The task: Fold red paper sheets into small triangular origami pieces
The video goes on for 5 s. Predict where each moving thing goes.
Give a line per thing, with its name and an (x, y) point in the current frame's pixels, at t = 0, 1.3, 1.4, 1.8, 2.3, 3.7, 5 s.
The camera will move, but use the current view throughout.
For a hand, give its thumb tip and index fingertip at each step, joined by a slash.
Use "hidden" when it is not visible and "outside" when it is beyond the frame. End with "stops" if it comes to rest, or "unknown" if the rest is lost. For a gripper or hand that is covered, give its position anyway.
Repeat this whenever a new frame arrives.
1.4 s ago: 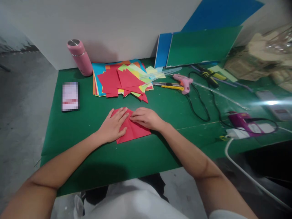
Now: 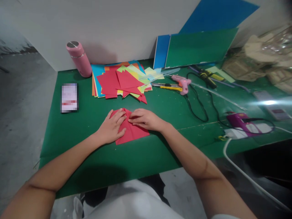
left hand: (125, 127)/(126, 117) (125, 128)/(130, 116) (125, 129)/(129, 116) (125, 129)/(128, 119) (125, 129)/(129, 120) (124, 119)/(121, 108) (126, 121)/(128, 120)
right hand: (133, 123)/(128, 124) (132, 124)/(128, 124) (133, 124)/(129, 125) (136, 120)/(130, 121) (138, 116)/(133, 114) (136, 114)/(126, 109) (134, 121)/(129, 117)

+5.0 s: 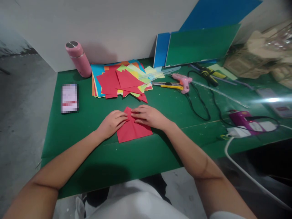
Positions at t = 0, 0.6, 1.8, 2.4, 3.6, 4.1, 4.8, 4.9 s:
left hand: (126, 121)/(129, 120) (128, 123)/(133, 121) (129, 125)/(132, 121) (130, 125)/(131, 122) (129, 125)/(131, 123) (129, 125)/(131, 123) (128, 130)/(130, 122) (128, 126)/(130, 119)
right hand: (134, 121)/(130, 117) (135, 120)/(130, 117) (134, 115)/(130, 116) (133, 114)/(129, 113) (133, 115)/(126, 109) stops

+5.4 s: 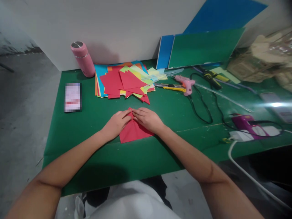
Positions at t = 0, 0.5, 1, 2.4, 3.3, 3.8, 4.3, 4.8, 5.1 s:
left hand: (130, 120)/(131, 119) (129, 120)/(132, 117) (128, 120)/(133, 117) (128, 122)/(135, 120) (135, 129)/(136, 119) (135, 130)/(136, 119) (135, 130)/(135, 119) (135, 130)/(134, 112) (135, 130)/(134, 112)
right hand: (133, 117)/(131, 115) (133, 117)/(130, 115) (133, 117)/(130, 115) (140, 112)/(138, 106) (141, 111)/(136, 112) stops

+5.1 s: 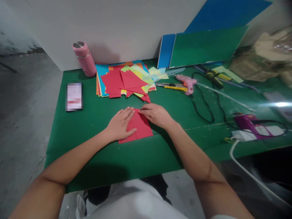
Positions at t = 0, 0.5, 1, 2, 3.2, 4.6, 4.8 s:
left hand: (136, 129)/(134, 111) (136, 129)/(136, 111) (136, 130)/(137, 112) (136, 130)/(136, 116) (137, 129)/(133, 110) (136, 129)/(136, 117) (136, 129)/(135, 117)
right hand: (142, 112)/(138, 113) (144, 113)/(138, 113) (145, 112)/(135, 110) (138, 112)/(129, 108) (137, 111)/(134, 107) (141, 116)/(137, 116) (138, 114)/(132, 110)

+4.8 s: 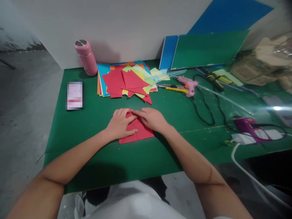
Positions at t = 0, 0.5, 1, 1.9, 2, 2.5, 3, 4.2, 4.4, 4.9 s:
left hand: (136, 129)/(136, 118) (131, 121)/(132, 114) (124, 112)/(125, 106) (124, 114)/(126, 115) (124, 114)/(126, 116) (124, 115)/(125, 117) (125, 116)/(126, 117) (120, 117)/(121, 122) (119, 116)/(120, 120) (125, 115)/(124, 114)
right hand: (139, 115)/(132, 111) (138, 115)/(131, 109) (139, 117)/(132, 118) stops

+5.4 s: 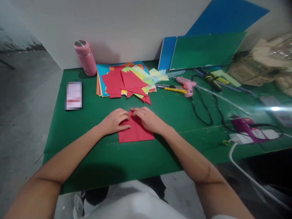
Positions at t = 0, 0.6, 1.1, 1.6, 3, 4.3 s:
red origami paper sheet: (135, 127) (135, 127) (138, 127) (138, 117) (133, 121) (130, 123)
left hand: (130, 123)/(129, 121) (129, 121)/(128, 122) (130, 129)/(130, 129) (135, 141)/(142, 137) (138, 139)/(143, 130) (140, 138)/(132, 111)
right hand: (138, 116)/(131, 117) (139, 116)/(131, 113) (140, 118)/(133, 115) (135, 126)/(126, 120) (143, 111)/(146, 105) (136, 120)/(133, 120)

